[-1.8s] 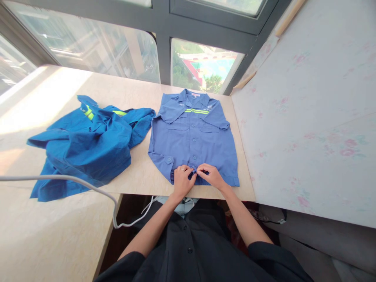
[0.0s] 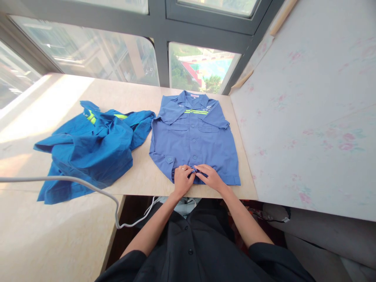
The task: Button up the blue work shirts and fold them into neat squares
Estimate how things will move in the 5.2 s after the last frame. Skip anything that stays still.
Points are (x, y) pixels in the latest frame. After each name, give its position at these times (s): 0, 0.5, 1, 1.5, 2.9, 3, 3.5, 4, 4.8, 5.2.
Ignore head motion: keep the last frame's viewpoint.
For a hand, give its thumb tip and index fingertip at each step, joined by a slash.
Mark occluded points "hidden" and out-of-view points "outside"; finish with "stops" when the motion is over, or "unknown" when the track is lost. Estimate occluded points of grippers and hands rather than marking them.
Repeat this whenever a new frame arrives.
left hand: (193, 172)/(195, 172) (193, 172)/(196, 172) (193, 171)/(195, 173) (192, 170)/(195, 172) (191, 171)/(194, 172) (191, 172)/(194, 172) (193, 178)/(193, 179) (194, 175)/(195, 173) (198, 167)/(194, 158) (193, 162)/(196, 160)
right hand: (198, 173)/(192, 167) (198, 172)/(192, 170) (199, 173)/(193, 170) (197, 171)/(193, 170) (201, 171)/(198, 172) (203, 170)/(200, 170) (218, 166)/(217, 166) (198, 170)/(188, 166) (201, 160)/(198, 163) (204, 158)/(201, 161)

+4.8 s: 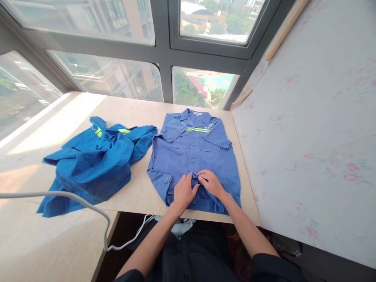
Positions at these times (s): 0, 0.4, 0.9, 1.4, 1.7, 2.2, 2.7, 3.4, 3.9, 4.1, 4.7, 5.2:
periwinkle blue short-sleeved work shirt: (195, 157) (195, 158) (195, 159) (195, 158) (196, 158) (196, 159) (196, 159) (195, 159) (195, 164) stops
left hand: (197, 185)/(193, 175) (192, 179)/(195, 177) (192, 180)/(195, 177) (195, 180)/(198, 178) (196, 179)/(199, 177) (194, 180)/(197, 178) (195, 181)/(198, 180) (193, 180)/(197, 180) (181, 184)/(185, 181) (187, 177)/(188, 173) (192, 172)/(194, 168) (192, 170)/(193, 170)
right hand: (199, 177)/(197, 180) (202, 176)/(200, 179) (199, 180)/(194, 177) (200, 178)/(197, 177) (202, 177)/(197, 177) (201, 179)/(198, 180) (200, 179)/(198, 181) (199, 176)/(196, 178) (217, 178)/(215, 180) (215, 179)/(210, 175) (195, 170)/(192, 168) (196, 168)/(193, 170)

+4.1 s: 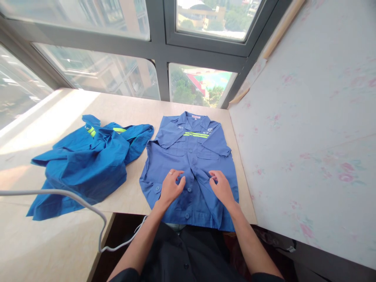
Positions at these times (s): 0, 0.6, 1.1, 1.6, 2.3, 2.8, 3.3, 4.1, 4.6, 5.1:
periwinkle blue short-sleeved work shirt: (192, 164) (191, 165) (191, 165) (191, 166) (190, 167) (190, 167) (189, 168) (188, 169) stops
left hand: (183, 177)/(185, 173) (189, 171)/(191, 167) (189, 169)/(190, 169) (188, 169)/(190, 171) (187, 170)/(190, 172) (186, 170)/(189, 172) (185, 171)/(188, 172) (185, 169)/(187, 171) (186, 170)/(187, 173) (185, 173)/(188, 175)
right hand: (212, 179)/(207, 174) (192, 170)/(189, 167) (193, 168)/(190, 170) (193, 168)/(190, 168) (192, 169)/(190, 170) (191, 169)/(190, 170) (190, 171)/(190, 171) (188, 173)/(185, 168) (187, 173)/(186, 171) (192, 171)/(194, 173)

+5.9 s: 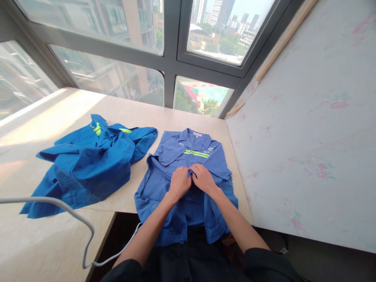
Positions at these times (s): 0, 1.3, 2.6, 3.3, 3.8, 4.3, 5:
left hand: (189, 177)/(189, 174) (191, 173)/(195, 174) (190, 173)/(193, 174) (191, 173)/(194, 173) (182, 171)/(183, 172) (190, 164)/(192, 159) (197, 164)/(195, 160)
right hand: (196, 175)/(189, 170) (199, 173)/(200, 174) (195, 175)/(190, 168) (197, 172)/(194, 173) (210, 171)/(207, 172) (196, 163)/(190, 158) (200, 158)/(197, 160)

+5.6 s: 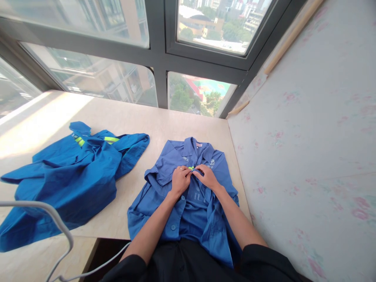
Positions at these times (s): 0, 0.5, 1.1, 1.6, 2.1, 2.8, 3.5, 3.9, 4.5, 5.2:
right hand: (195, 171)/(194, 171) (197, 172)/(193, 171) (197, 173)/(193, 174) (196, 172)/(195, 173) (199, 172)/(199, 176) (197, 172)/(197, 175) (197, 171)/(198, 173) (199, 173)/(200, 178) (197, 172)/(198, 176) (198, 168)/(200, 173)

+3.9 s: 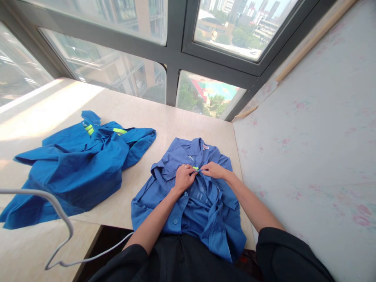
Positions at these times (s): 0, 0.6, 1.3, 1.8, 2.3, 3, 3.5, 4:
periwinkle blue short-sleeved work shirt: (191, 193) (191, 193) (191, 193) (193, 193) (193, 196) (188, 192) (137, 164) (83, 134)
left hand: (197, 172)/(197, 172) (199, 174)/(199, 170) (195, 170)/(198, 171) (177, 163)/(179, 166) (186, 190)/(182, 175) (130, 149)/(125, 151) unknown
right hand: (202, 172)/(203, 176) (201, 170)/(202, 175) (202, 167)/(203, 172) (218, 166)/(221, 172) (219, 174)/(218, 177) (211, 178)/(209, 176) (175, 189)/(177, 168) (106, 194)/(127, 170)

